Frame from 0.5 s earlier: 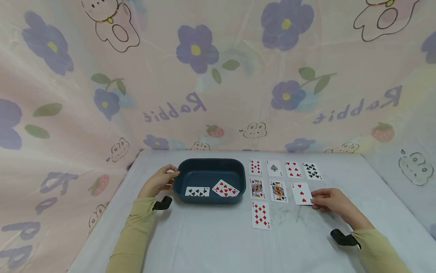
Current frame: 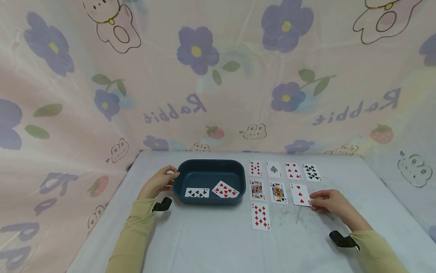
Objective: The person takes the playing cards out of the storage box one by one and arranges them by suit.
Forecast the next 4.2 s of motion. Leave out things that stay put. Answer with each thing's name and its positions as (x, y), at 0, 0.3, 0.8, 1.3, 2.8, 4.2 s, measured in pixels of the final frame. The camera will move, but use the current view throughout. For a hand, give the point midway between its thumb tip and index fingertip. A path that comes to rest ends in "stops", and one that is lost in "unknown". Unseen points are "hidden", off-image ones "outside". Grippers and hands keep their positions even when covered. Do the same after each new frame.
right hand: (314, 202) (315, 196) (283, 170) (242, 160) (199, 187) (198, 193)

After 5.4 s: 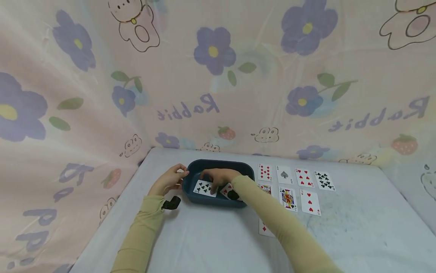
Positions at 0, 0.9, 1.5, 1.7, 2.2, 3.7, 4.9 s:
eight of clubs card: (205, 188) (206, 187) (210, 179) (211, 172) (236, 161) (335, 203) (336, 206)
right hand: (206, 187) (210, 188) (215, 176) (217, 170) (244, 156) (348, 202) (350, 203)

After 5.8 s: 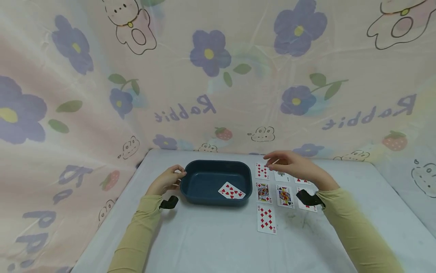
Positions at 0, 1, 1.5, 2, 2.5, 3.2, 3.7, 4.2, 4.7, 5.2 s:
nine of hearts card: (232, 192) (232, 192) (232, 192) (231, 191) (231, 192) (233, 193) (232, 192) (232, 180) (252, 172) (291, 197)
right hand: (269, 165) (225, 173) (229, 181) (230, 185) (230, 186) (232, 186) (231, 185) (230, 170) (255, 159) (296, 185)

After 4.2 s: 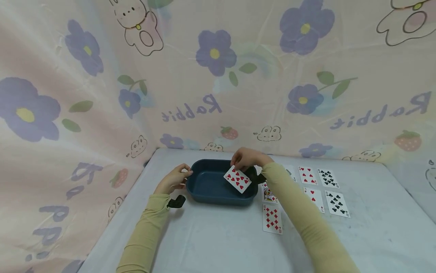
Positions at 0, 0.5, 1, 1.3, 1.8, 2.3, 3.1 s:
nine of hearts card: (238, 179) (258, 171) (297, 197) (321, 215) (326, 232) (323, 231) (322, 230)
right hand: (235, 169) (260, 159) (302, 184) (326, 202) (335, 221) (331, 219) (324, 217)

